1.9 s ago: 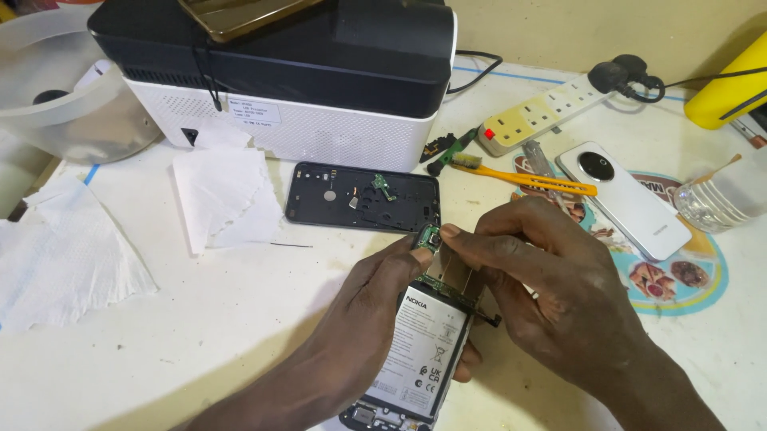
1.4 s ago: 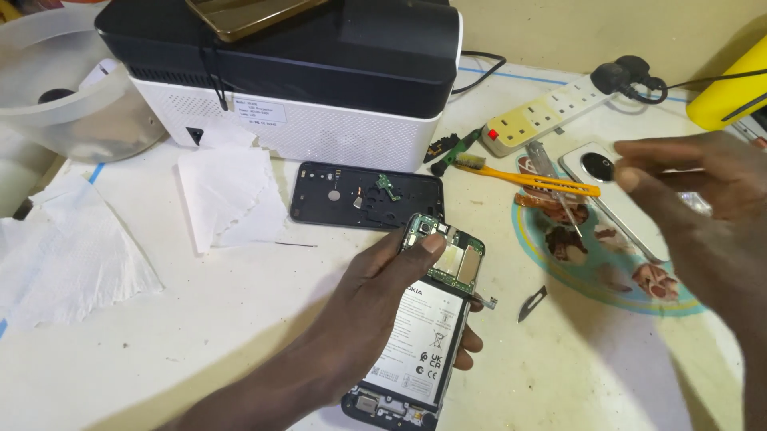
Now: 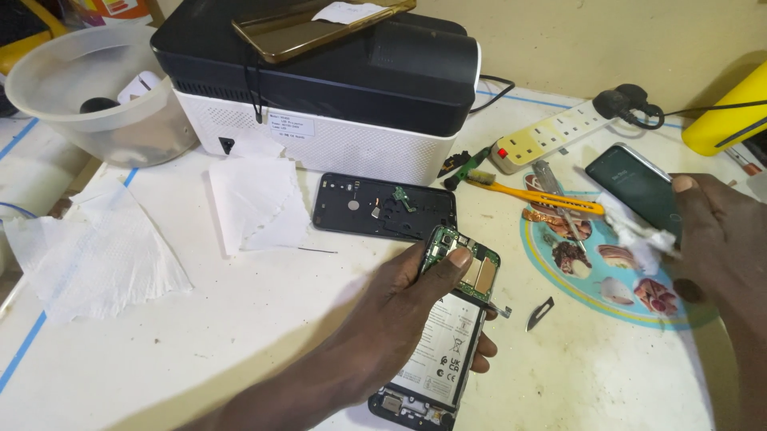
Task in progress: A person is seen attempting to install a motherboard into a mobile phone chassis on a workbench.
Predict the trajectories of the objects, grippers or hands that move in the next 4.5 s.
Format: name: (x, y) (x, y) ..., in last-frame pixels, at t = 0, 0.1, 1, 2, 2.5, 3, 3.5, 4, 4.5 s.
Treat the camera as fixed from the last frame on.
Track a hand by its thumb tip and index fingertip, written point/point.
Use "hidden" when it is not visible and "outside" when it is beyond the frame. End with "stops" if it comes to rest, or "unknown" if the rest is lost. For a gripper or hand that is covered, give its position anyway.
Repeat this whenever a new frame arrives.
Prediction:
green phone motherboard: (465, 266) (465, 266) (463, 268) (470, 263) (472, 263) (467, 263) (466, 261) (457, 255) (455, 252)
white smartphone with round camera: (645, 194) (645, 193) (662, 191) (633, 215) stops
left hand: (467, 247)/(465, 271) (466, 247)/(461, 276) (465, 249)/(467, 272) (452, 245)/(474, 276) (449, 257)/(488, 259) (436, 243)/(484, 266) (430, 227)/(493, 281) (428, 218)/(479, 266) (421, 215)/(483, 243)
right hand: (687, 184)/(674, 189) (686, 180)/(675, 189) (669, 227)/(684, 160) (577, 219)/(584, 192) (492, 265)/(494, 242) (501, 265)/(503, 245) (494, 267)/(498, 257) (472, 294)/(484, 260) (484, 288)/(485, 264)

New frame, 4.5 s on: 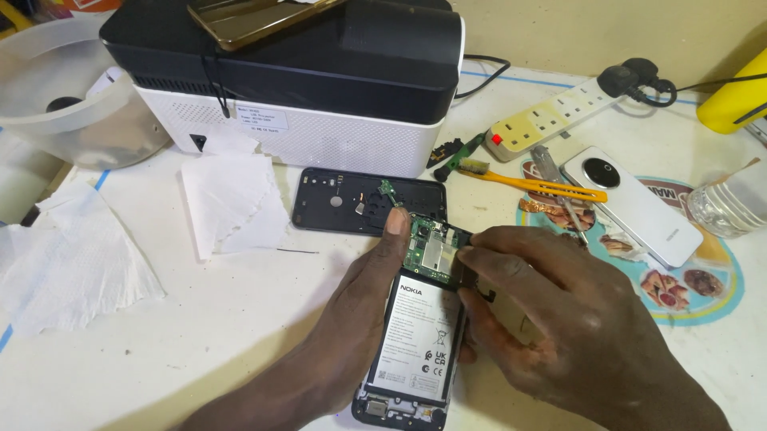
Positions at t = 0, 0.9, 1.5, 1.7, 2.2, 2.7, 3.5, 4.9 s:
left hand: (399, 211)/(470, 239) (399, 234)/(444, 272) (404, 227)/(442, 196) (409, 226)/(452, 195) (410, 232)/(448, 200) (417, 247)/(448, 196) (417, 241)/(468, 257) (440, 259)/(465, 233)
right hand: (468, 289)/(468, 263) (471, 280)/(458, 249) (467, 289)/(449, 232) (469, 285)/(451, 231) (463, 285)/(446, 225) (476, 280)/(448, 225) (471, 278)/(442, 233) (473, 271)/(446, 238)

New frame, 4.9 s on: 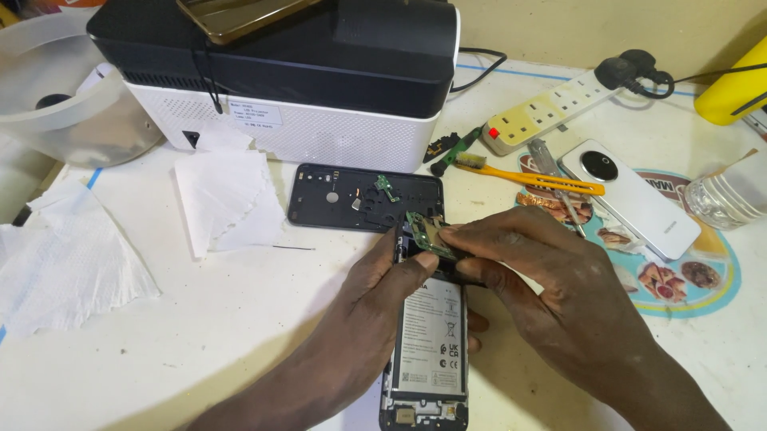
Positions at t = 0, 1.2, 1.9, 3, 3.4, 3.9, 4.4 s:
opened Nokia phone chassis with battery: (429, 326) (428, 327) (432, 334) (442, 345) (448, 353) stops
green phone motherboard: (431, 237) (438, 251) (451, 266) (463, 282) (471, 300) (472, 300) (468, 285)
left hand: (437, 252)/(462, 226) (436, 254)/(474, 244) (437, 261)/(476, 271) (441, 282)/(485, 269) (450, 292)/(495, 249) (449, 291)/(488, 238) (465, 311)/(505, 256)
right hand: (470, 264)/(443, 231) (491, 264)/(446, 243) (472, 268)/(465, 241) (472, 258)/(466, 238) (455, 262)/(458, 263) (458, 263)/(456, 256) (484, 264)/(472, 241)

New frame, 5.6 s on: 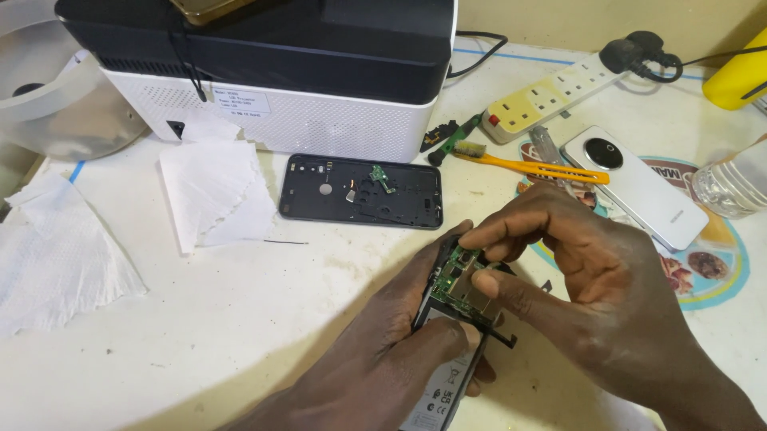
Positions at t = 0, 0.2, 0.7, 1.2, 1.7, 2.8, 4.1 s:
opened Nokia phone chassis with battery: (452, 350) (454, 352) (449, 349) (441, 342) (436, 338) stops
green phone motherboard: (469, 285) (470, 286) (470, 284) (471, 276) (463, 267) (459, 268) (451, 273)
left hand: (468, 328)/(510, 248) (469, 327)/(514, 247) (463, 309)/(517, 235) (439, 259)/(494, 276) (427, 251)/(490, 246) (427, 268)/(470, 277) (450, 262)/(473, 254)
right hand: (477, 273)/(468, 242) (477, 278)/(467, 244) (486, 265)/(471, 245) (503, 271)/(475, 235) (504, 264)/(502, 225) (511, 262)/(490, 253) (487, 280)/(483, 241)

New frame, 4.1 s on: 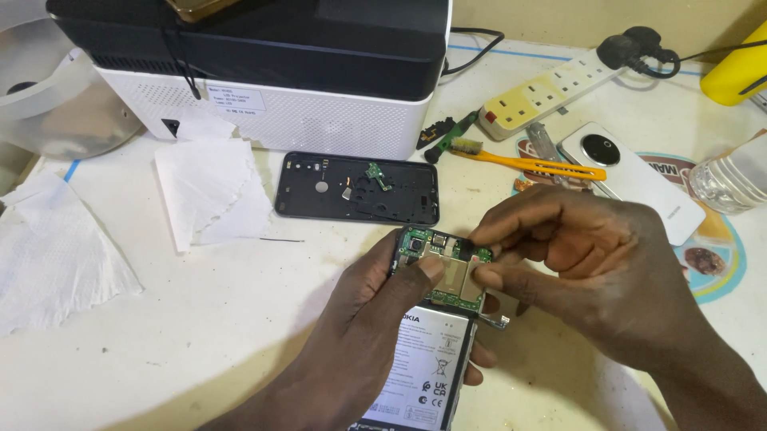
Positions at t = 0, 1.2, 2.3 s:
opened Nokia phone chassis with battery: (429, 341) (447, 353) (444, 339)
green phone motherboard: (446, 271) (459, 287) (468, 275)
left hand: (444, 260)/(468, 252) (456, 278)/(487, 262) (444, 295)/(476, 271)
right hand: (481, 278)/(478, 239) (470, 258)/(478, 262) (462, 265)/(459, 240)

